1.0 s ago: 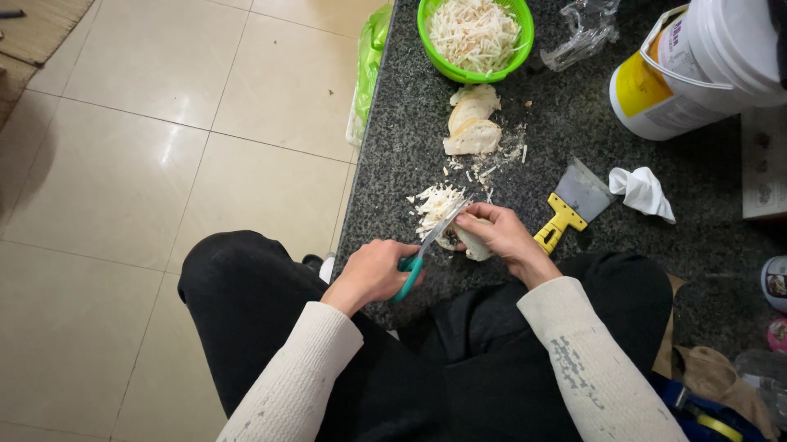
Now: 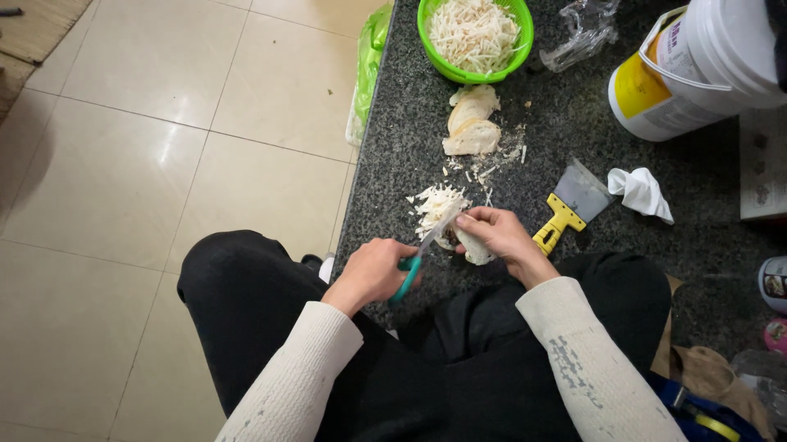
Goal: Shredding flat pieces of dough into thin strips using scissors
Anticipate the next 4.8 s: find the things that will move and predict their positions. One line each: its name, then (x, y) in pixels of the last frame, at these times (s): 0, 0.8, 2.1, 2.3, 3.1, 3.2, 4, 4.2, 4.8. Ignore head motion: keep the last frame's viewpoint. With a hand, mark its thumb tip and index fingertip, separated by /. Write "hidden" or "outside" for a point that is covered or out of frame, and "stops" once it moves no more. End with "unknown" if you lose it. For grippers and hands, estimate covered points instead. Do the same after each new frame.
right hand: (458, 221)/(460, 223) (458, 218)/(460, 216) (459, 216)/(462, 216) (459, 217)/(461, 213) (457, 219)/(460, 217) (457, 219)/(460, 218) (462, 214)/(465, 215) (464, 215)/(464, 216) (473, 208)/(471, 206)

